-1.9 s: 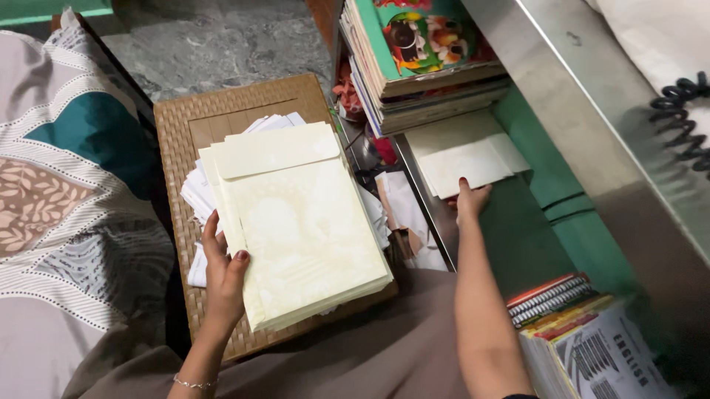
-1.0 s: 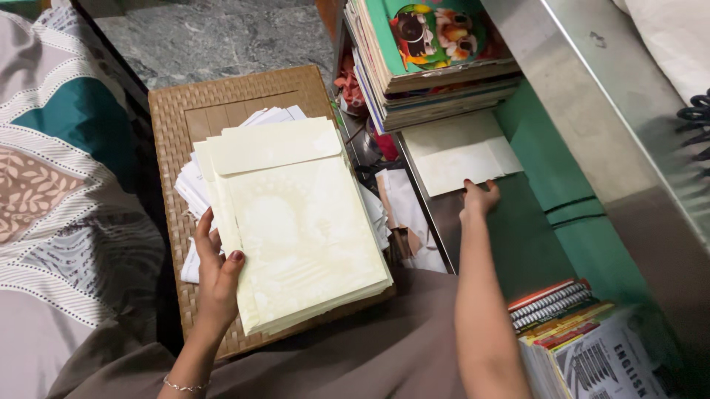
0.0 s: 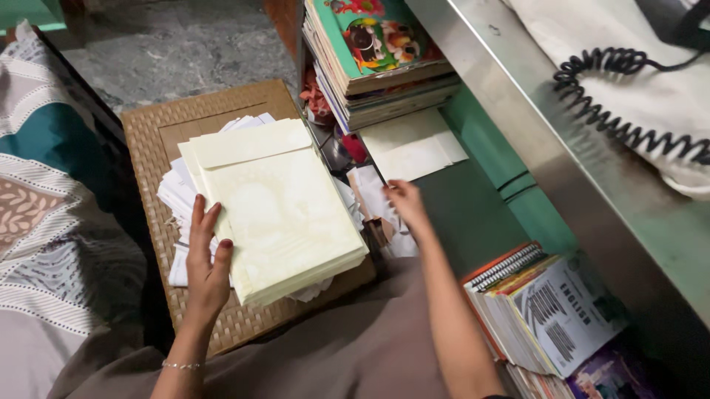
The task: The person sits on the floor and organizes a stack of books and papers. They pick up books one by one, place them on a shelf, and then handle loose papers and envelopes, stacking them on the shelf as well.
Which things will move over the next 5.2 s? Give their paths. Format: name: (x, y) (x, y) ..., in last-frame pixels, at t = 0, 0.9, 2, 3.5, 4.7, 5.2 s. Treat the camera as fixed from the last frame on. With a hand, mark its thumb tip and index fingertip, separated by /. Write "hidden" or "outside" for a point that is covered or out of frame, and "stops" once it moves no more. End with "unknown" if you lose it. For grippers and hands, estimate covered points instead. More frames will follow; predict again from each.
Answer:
cream envelope: (275, 202) (354, 185) (432, 163) (429, 139) (419, 168) (419, 168)
cream envelope: hidden (272, 204) (272, 204) (272, 204) (275, 209) (305, 199)
left hand: (229, 239)/(219, 204) (227, 246)/(221, 213) (230, 243)/(224, 210) (245, 236)/(236, 206) (239, 253)/(216, 212) (235, 255)/(212, 214)
right hand: (386, 191)/(387, 185) (402, 200)/(398, 195) (420, 192)/(436, 185) (397, 182)/(435, 168) (331, 227)/(343, 202) (365, 209)/(361, 201)

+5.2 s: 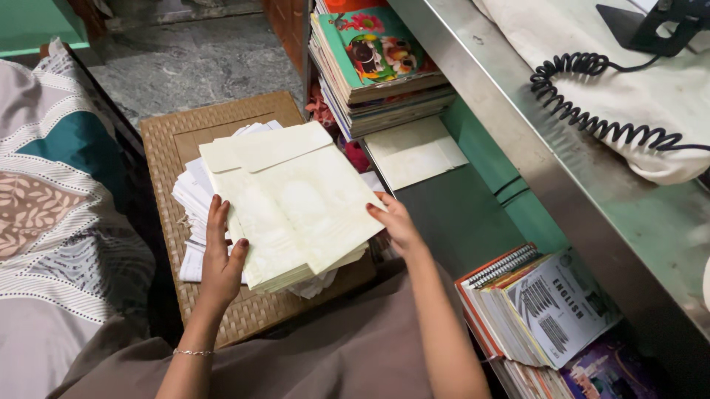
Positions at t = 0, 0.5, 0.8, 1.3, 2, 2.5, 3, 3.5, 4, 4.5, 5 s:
cream envelope: (311, 194) (420, 151) (438, 170) (429, 160) (427, 154) (418, 151) (418, 151) (418, 151) (418, 151) (418, 151) hidden
cream envelope: (251, 222) (251, 222) (251, 222) (251, 222) (251, 222) (251, 222) (294, 194) (318, 197) (404, 136) (432, 171) (426, 160)
left hand: (246, 239)/(226, 202) (249, 236)/(228, 200) (253, 236)/(234, 200) (256, 239)/(237, 200) (257, 236)/(239, 198) (254, 234)/(237, 215) (262, 248)/(263, 221) (260, 246)/(261, 220) (262, 246)/(264, 220) (263, 246)/(265, 221) (266, 249)/(269, 219)
right hand: (367, 206)/(364, 199) (446, 198)/(443, 191) (438, 194)/(443, 189) (419, 192)/(433, 185) (419, 187)/(433, 186) (386, 218)/(383, 208) (358, 222)/(356, 206) (387, 218)/(376, 196) (417, 204)/(420, 186) (421, 202)/(436, 191) (413, 197)/(435, 189)

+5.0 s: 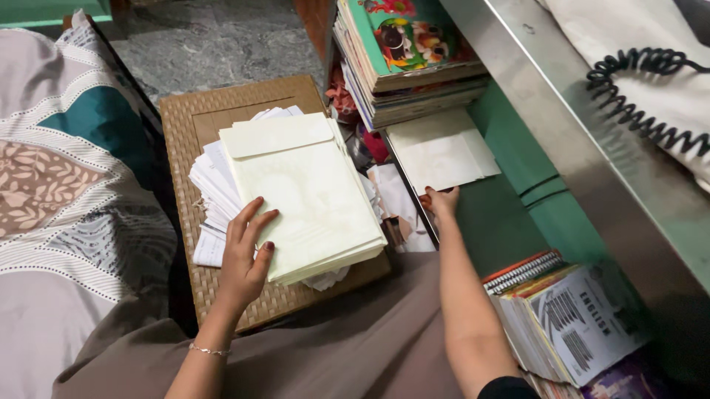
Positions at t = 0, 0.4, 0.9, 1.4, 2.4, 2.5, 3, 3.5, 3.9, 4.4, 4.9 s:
cream envelope: (444, 153) (442, 140) (443, 137) (456, 153) (456, 153) (456, 153) (456, 153) (456, 153) hidden hidden hidden
cream envelope: (303, 192) (303, 192) (303, 192) (303, 192) (321, 194) (337, 186) (448, 141) (455, 169) (447, 161) (439, 140) (437, 130)
left hand: (270, 246)/(274, 214) (276, 240)/(278, 211) (275, 238)/(278, 210) (266, 242)/(243, 205) (259, 247)/(248, 210) (261, 247)/(249, 211) (262, 245)/(252, 210) (265, 245)/(253, 208) (269, 244)/(259, 208) (275, 238)/(265, 205) (276, 235)/(266, 203)
right hand: (425, 188)/(448, 181) (429, 180)/(451, 171) (431, 176)/(444, 173) (404, 200)/(404, 195) (383, 203)/(376, 196) (394, 198)/(389, 190) (457, 188)/(463, 182) (436, 195)/(445, 192) (433, 192)/(453, 187) (433, 182)/(455, 173) (434, 175)/(459, 172)

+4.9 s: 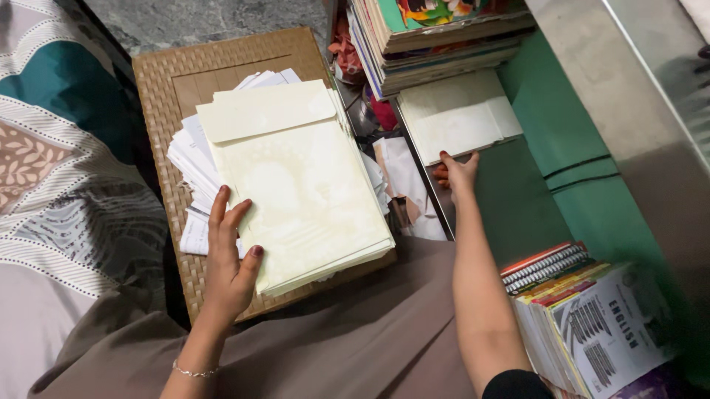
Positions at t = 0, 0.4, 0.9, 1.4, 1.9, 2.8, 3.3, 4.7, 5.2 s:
cream envelope: (460, 120) (463, 150) (463, 150) (463, 150) (463, 150) (463, 150) hidden hidden hidden
cream envelope: (295, 180) (295, 180) (295, 180) (290, 193) (323, 193) (462, 146) (452, 142) (468, 118) (476, 114)
left hand: (261, 245)/(249, 203) (258, 248)/(246, 205) (247, 261)/(209, 212) (251, 267)/(238, 219) (253, 266)/(243, 221) (254, 265)/(247, 223) (259, 265)/(251, 223) (275, 249)/(266, 208) (274, 252)/(264, 212)
right hand: (442, 154)/(470, 150) (447, 159)/(459, 150) (400, 190)/(397, 179) (370, 222)/(367, 207) (412, 209)/(402, 198) (448, 193)/(456, 184) (435, 182)/(467, 180) (425, 158)/(480, 141) (441, 155)/(481, 144)

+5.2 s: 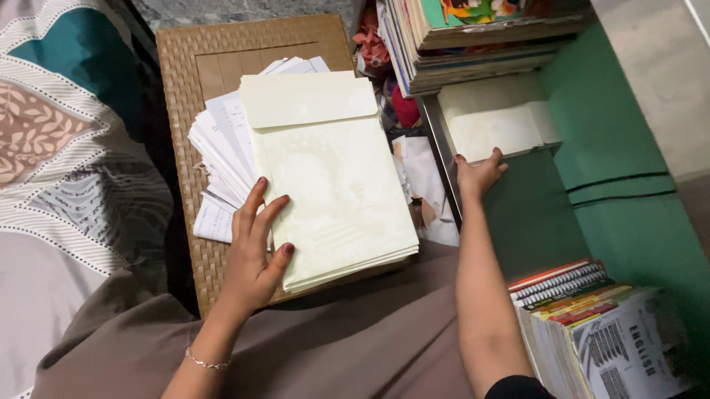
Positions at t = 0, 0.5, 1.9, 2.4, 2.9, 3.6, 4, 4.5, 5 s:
cream envelope: (497, 117) (500, 119) (495, 145) stops
cream envelope: (328, 175) (328, 175) (317, 186) (319, 186) (330, 187) (334, 188) (335, 185) (339, 186) (348, 176)
left hand: (295, 243)/(286, 202) (297, 246)/(288, 202) (284, 264)/(268, 209) (286, 265)/(264, 214) (284, 261)/(264, 212) (289, 264)/(268, 215) (288, 264)/(265, 205) (287, 257)/(276, 215) (290, 264)/(281, 216)
right hand: (458, 157)/(499, 148) (461, 151)/(492, 147) (384, 205)/(385, 187) (383, 204)/(381, 193) (389, 206)/(389, 201) (388, 211)/(386, 201) (390, 209)/(386, 202) (390, 209)/(386, 199) (398, 199)/(398, 185)

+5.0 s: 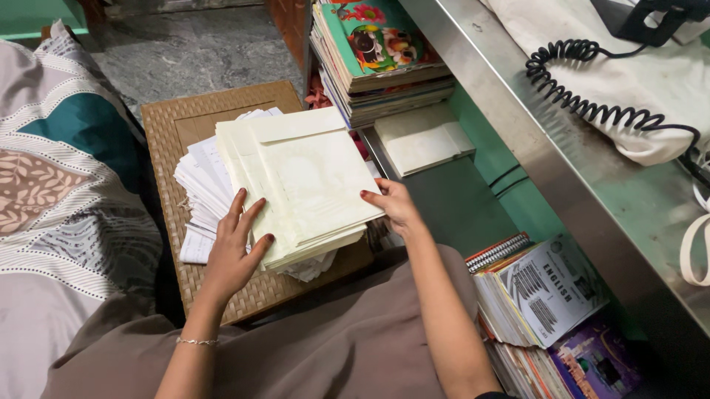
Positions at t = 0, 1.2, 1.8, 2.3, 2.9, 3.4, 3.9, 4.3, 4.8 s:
cream envelope: (317, 175) (323, 177) (326, 174) (325, 176) (339, 172) (358, 168) (439, 153) (443, 160) (439, 141)
left hand: (272, 238)/(264, 203) (271, 238)/(268, 208) (264, 241)/(278, 214) (266, 239)/(278, 213) (266, 238)/(276, 212) (264, 238)/(275, 212) (266, 236)/(276, 210) stops
right hand: (361, 194)/(362, 185) (373, 187)/(375, 174) (373, 188)/(377, 176) (368, 197)/(371, 184) (388, 197)/(384, 179) (409, 188)/(401, 175) (454, 196)/(457, 187) (431, 187)/(447, 182) (423, 172)/(442, 167)

